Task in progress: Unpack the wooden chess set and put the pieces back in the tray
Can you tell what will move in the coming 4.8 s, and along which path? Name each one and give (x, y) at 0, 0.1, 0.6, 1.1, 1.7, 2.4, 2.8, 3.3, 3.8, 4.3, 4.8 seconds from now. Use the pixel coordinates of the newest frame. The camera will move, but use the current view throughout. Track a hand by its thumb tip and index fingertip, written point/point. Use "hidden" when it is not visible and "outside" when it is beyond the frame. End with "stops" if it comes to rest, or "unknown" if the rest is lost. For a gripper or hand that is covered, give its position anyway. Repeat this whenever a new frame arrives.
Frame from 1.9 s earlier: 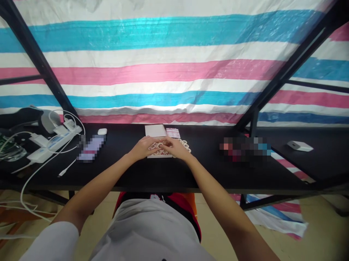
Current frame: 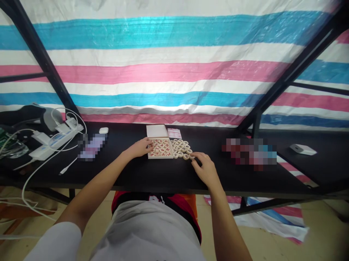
round wooden chess piece, red character: (151, 142) (151, 142) (151, 142) (142, 140) hidden hidden hidden hidden hidden hidden hidden
round wooden chess piece, red character: hidden hidden hidden (150, 144) (150, 144) (150, 144) (150, 144) (150, 144) (150, 143) (143, 142) (143, 142)
left hand: (153, 148)/(154, 147) (153, 148)/(154, 147) (152, 147)/(154, 145) (144, 140)/(143, 140) (150, 144)/(153, 137) (151, 143)/(153, 136) (153, 145)/(154, 146) (152, 144)/(154, 141) (152, 144)/(153, 138) (144, 148)/(144, 145) (145, 148)/(146, 142)
right hand: (193, 160)/(189, 155) (195, 159)/(190, 155) (193, 160)/(188, 157) (196, 156)/(192, 154) (188, 137)/(185, 135) (185, 138)/(182, 137) stops

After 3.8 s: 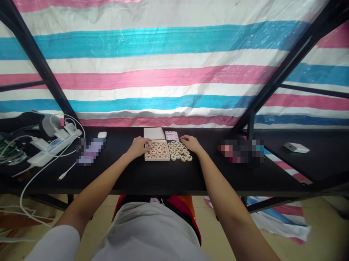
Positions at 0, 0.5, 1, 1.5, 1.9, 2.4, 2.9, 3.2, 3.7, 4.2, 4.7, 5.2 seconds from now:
round wooden chess piece, red character: (148, 156) (148, 156) (148, 156) (148, 156) (148, 156) (148, 156) (148, 156) (148, 156) (148, 154) (136, 156) (140, 157) (140, 158)
left hand: (150, 146)/(152, 141) (143, 151)/(143, 148) (143, 151)/(144, 145) (150, 152)/(147, 153) (150, 150)/(150, 148) (142, 161)/(141, 156) (147, 155)/(146, 154) (153, 154)/(151, 155) (154, 158)/(152, 158) (139, 157)/(138, 156) (144, 156)/(140, 156) (146, 162)/(142, 158)

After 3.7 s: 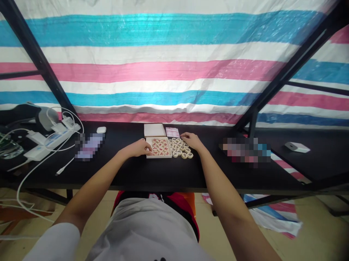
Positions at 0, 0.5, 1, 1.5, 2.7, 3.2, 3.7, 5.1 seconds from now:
round wooden chess piece, red character: (148, 151) (136, 152) (140, 154) (140, 154) hidden hidden hidden hidden
left hand: (153, 155)/(152, 154) (139, 153)/(137, 152) (144, 152)/(140, 153) (146, 158)/(141, 154) (147, 159)/(148, 148) (147, 160)/(148, 149) (145, 157)/(148, 142) (156, 149)/(157, 147)
right hand: (182, 138)/(180, 137) (182, 138)/(180, 137) (182, 138)/(180, 137) (183, 138)/(180, 137) (182, 136)/(179, 136) (179, 130)/(174, 133) (180, 129)/(176, 133) (181, 131)/(178, 135)

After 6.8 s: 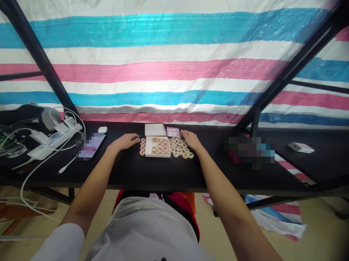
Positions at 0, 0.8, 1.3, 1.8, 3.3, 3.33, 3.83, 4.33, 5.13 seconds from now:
round wooden chess piece, red character: (154, 149) (154, 148) (153, 148) (131, 137) (138, 144) stops
left hand: (139, 140)/(139, 138) (157, 150)/(158, 151) (156, 147)/(154, 153) (134, 131)/(134, 138) (135, 148)/(137, 137) (135, 147)/(137, 137) (158, 146)/(158, 142) (157, 146)/(155, 143) (154, 145)/(158, 146)

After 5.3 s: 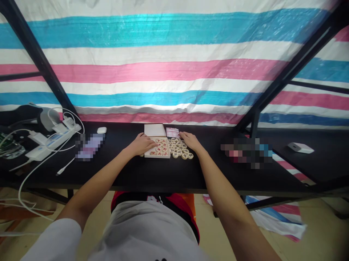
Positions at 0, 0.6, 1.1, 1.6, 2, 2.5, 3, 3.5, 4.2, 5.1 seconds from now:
round wooden chess piece, red character: hidden (156, 148) (154, 148) (135, 147) (134, 151) (136, 149) stops
round wooden chess piece, red character: (152, 153) (152, 153) (152, 153) (152, 153) (152, 153) (152, 153) (152, 153) (152, 153) (153, 152) (134, 150)
left hand: (155, 145)/(156, 146) (156, 147)/(156, 148) (157, 147)/(158, 149) (137, 148)/(135, 150) (135, 154)/(133, 152) (138, 154)/(131, 148) (133, 153)/(136, 136) (158, 159)/(157, 157) (157, 155)/(156, 155) (136, 150)/(136, 153)

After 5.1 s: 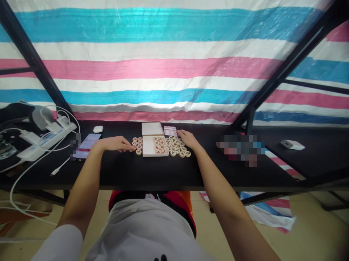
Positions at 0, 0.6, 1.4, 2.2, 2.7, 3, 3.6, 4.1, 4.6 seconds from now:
left hand: (134, 149)/(133, 152) (133, 154)/(131, 154) (144, 150)/(143, 132) (144, 134)/(143, 131) (145, 136)/(143, 132) (145, 135)/(146, 133) (149, 144)/(151, 143) (149, 143)/(151, 142) (153, 139)/(158, 142)

